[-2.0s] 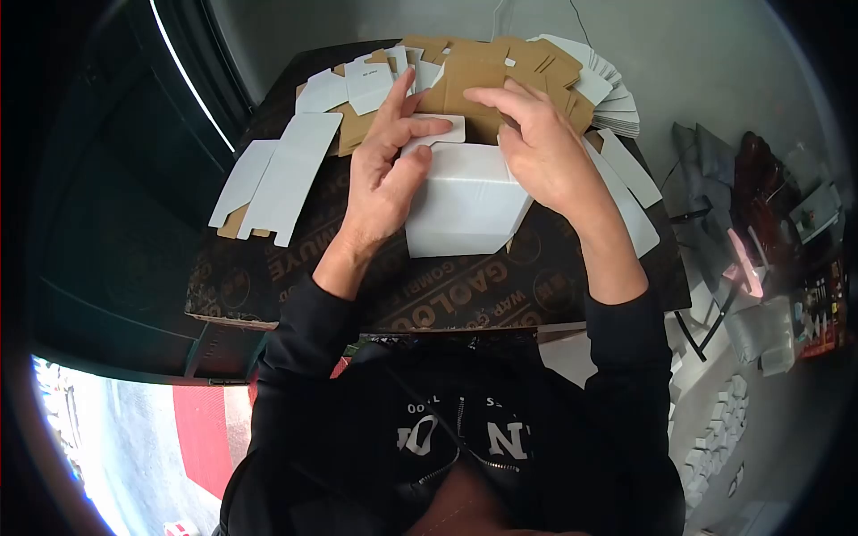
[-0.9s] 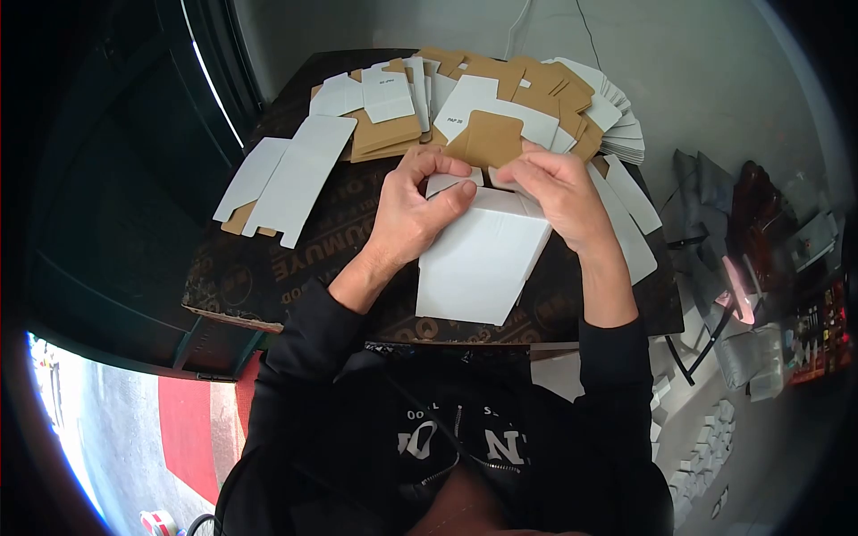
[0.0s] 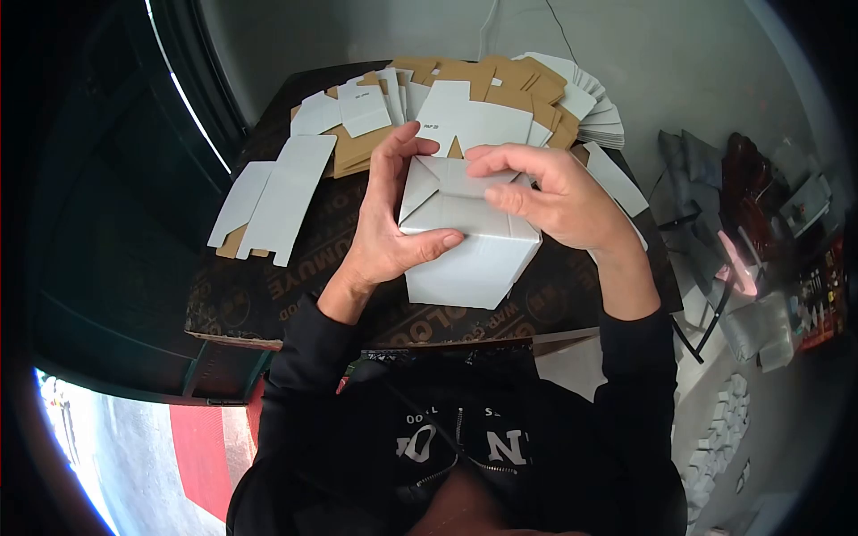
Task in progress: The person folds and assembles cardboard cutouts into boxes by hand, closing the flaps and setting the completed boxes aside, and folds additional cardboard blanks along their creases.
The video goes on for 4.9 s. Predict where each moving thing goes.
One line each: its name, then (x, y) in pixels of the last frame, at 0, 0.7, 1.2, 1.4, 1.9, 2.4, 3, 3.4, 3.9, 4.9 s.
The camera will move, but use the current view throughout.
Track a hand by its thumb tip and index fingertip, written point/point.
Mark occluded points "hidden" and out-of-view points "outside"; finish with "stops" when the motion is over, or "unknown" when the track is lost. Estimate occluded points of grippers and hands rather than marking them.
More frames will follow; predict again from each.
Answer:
white cardboard box: (466, 228) (469, 242) (453, 222) (445, 237) (492, 233) (479, 239) (485, 235) (485, 237) (486, 231) (463, 202)
left hand: (462, 239)/(423, 138) (466, 279)/(437, 146) (406, 167)/(418, 156) (409, 165)/(429, 173) (449, 305)/(436, 190) (464, 296)/(443, 184) (466, 297)/(442, 190) (466, 296)/(450, 190) (446, 298)/(420, 187) (449, 244)/(436, 185)
right hand: (495, 187)/(494, 184) (490, 220)/(487, 185) (564, 227)/(522, 153) (532, 248)/(506, 182) (533, 232)/(536, 250) (521, 260)/(497, 263) (483, 272)/(474, 270) (468, 269)/(459, 265) (569, 199)/(555, 203) (491, 201)/(485, 192)

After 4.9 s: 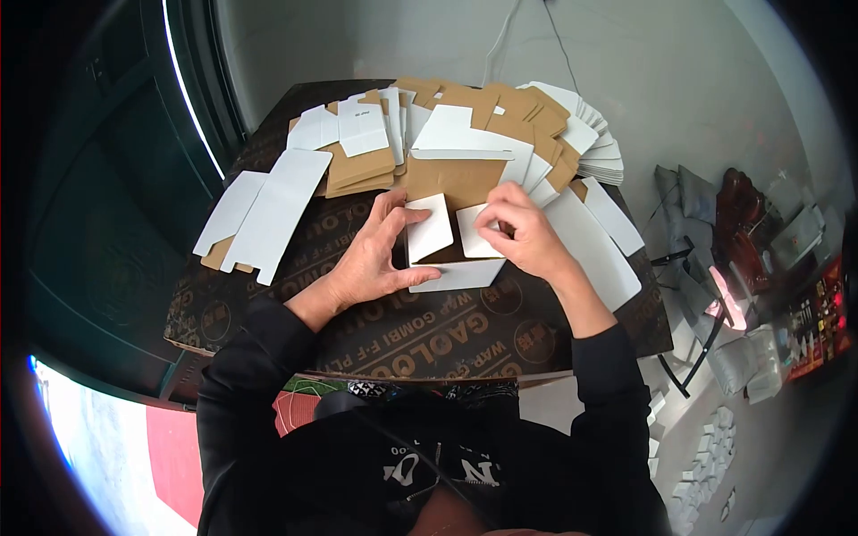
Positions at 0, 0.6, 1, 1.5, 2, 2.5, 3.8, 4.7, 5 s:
left hand: (438, 278)/(430, 215) (435, 273)/(421, 219) (437, 272)/(413, 225) (433, 267)/(444, 221) (432, 264)/(445, 229) (433, 277)/(449, 249) (549, 386)/(611, 363) (444, 251)/(453, 238) (445, 258)/(454, 245)
right hand: (485, 235)/(479, 226) (489, 235)/(486, 207) (496, 243)/(481, 218) (481, 245)/(470, 218) (477, 250)/(464, 222) (470, 270)/(458, 231) (775, 394)/(778, 372) (472, 297)/(472, 206) (578, 376)/(561, 305)

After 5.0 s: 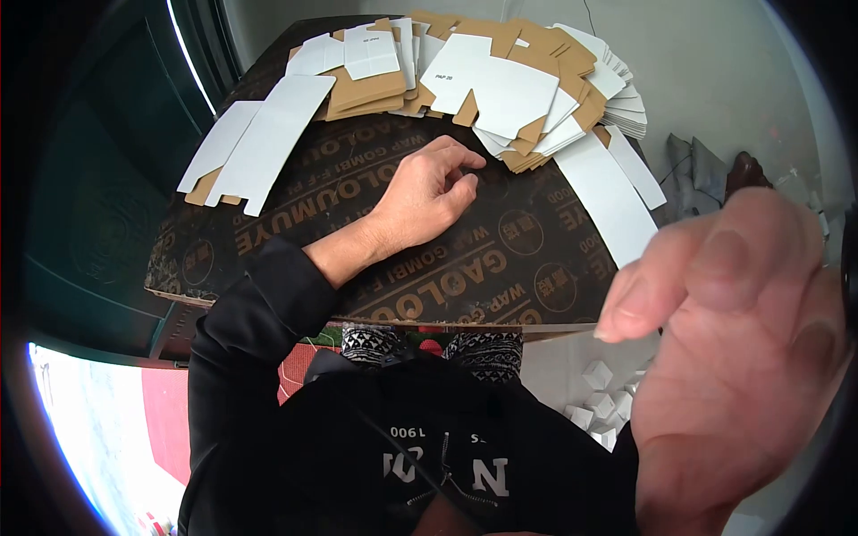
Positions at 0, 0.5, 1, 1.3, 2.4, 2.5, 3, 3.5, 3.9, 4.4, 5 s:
white and brown cardboard box blank: (350, 59) (350, 59) (350, 59) (350, 59) (350, 59) (350, 59) (350, 59) (357, 57) (368, 50) (449, 18) (476, 108)
left hand: (464, 183)/(474, 170) (466, 187)/(479, 179) (463, 187)/(477, 181) (468, 191)/(480, 184) (615, 388)/(657, 347) (601, 375)/(635, 331) (419, 80)/(398, 67) (399, 54)/(367, 44) (414, 54)/(396, 28) (479, 55)/outside (399, 60)/(366, 16)
right hand: (690, 312)/(649, 221) (597, 131)/(586, 130) (533, 96)/(521, 107) (541, 118)/(536, 117) (545, 138)/(555, 108) (541, 135)/(549, 106) (552, 130)/(545, 113) (540, 140)/(534, 124) (535, 143)/(524, 131) (549, 122)/(540, 114) (564, 117)/(544, 115)

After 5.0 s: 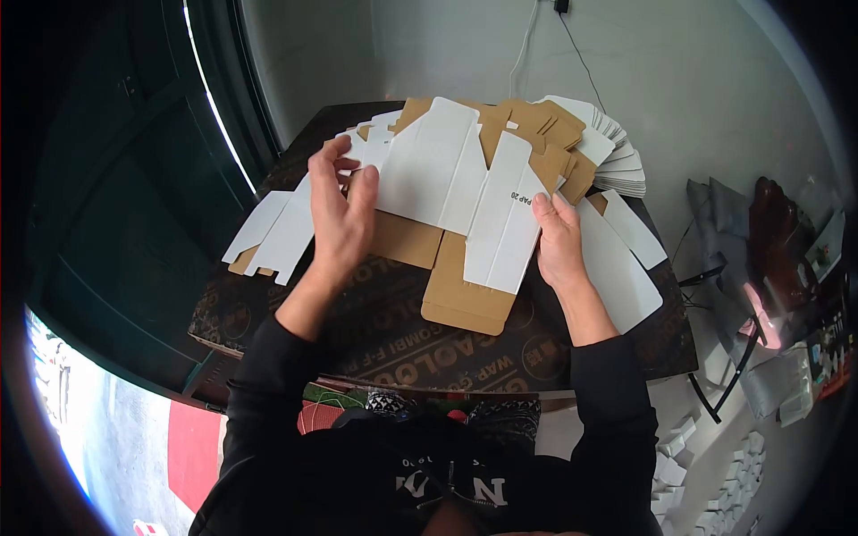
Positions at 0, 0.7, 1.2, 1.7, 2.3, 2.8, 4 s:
white and brown cardboard box blank: (459, 201) (461, 222) (467, 216) (454, 237) (426, 254) (439, 315) (438, 331)
left hand: (377, 176)/(350, 139) (414, 224)/(418, 220) (407, 219)/(425, 224) (406, 207)/(415, 222) (404, 199)/(420, 220) (461, 301)/(440, 255) (453, 330)/(467, 276)
right hand: (537, 198)/(523, 198) (531, 202)/(517, 209) (541, 202)/(527, 203) (520, 204)/(494, 206) (524, 200)/(496, 204) (516, 204)/(500, 209) (465, 367)/(467, 315)

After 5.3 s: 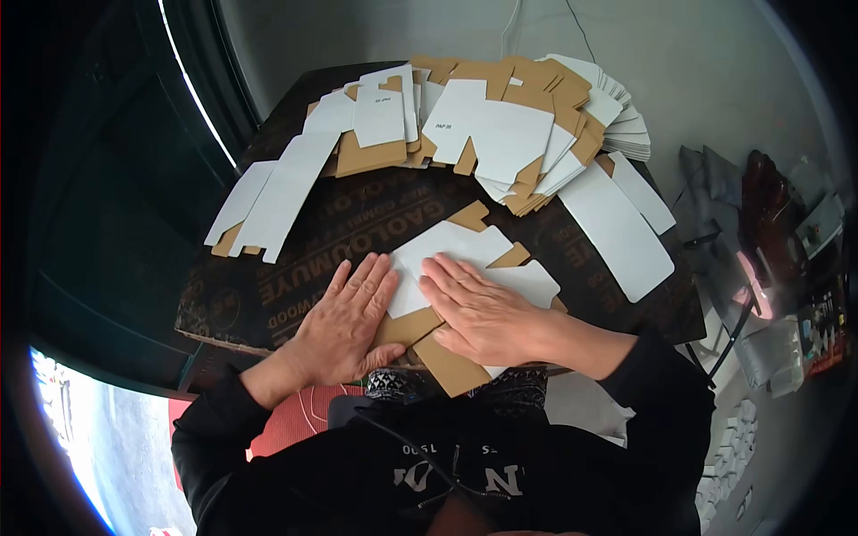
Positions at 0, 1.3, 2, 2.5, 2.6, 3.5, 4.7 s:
white and brown cardboard box blank: (449, 295) (445, 298) (438, 282) (479, 155) (466, 162) (469, 155) (439, 170)
left hand: (405, 351)/(395, 272) (399, 274)/(362, 252) (435, 219)/(424, 226) (400, 124)/(401, 143) (393, 129)/(392, 146) (358, 137)/(358, 134) (437, 193)/(435, 217)

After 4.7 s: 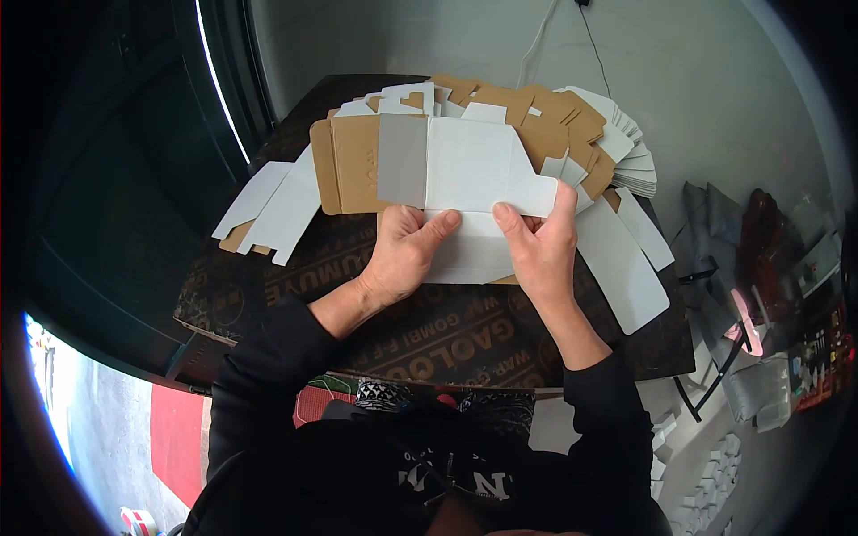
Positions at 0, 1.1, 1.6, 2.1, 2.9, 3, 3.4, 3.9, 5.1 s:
white and brown cardboard box blank: (459, 194) (477, 212) (455, 196) (462, 179) (447, 179) (449, 178) (450, 177) (479, 202) (489, 262)
left hand: (454, 216)/(450, 239) (466, 271)/(456, 253) (388, 164)/(411, 159) (454, 210)/(447, 184) (453, 224)/(441, 199) (454, 222)/(444, 199) (450, 214)/(439, 189) (455, 238)/(454, 206) (319, 160)/(419, 174)
right hand: (487, 213)/(535, 188) (541, 197)/(540, 209) (521, 230)/(526, 225) (497, 211)/(522, 209) (498, 209)/(517, 222) (507, 208)/(520, 222) (519, 202)/(517, 216) (642, 191)/(610, 184) (623, 205)/(614, 208)

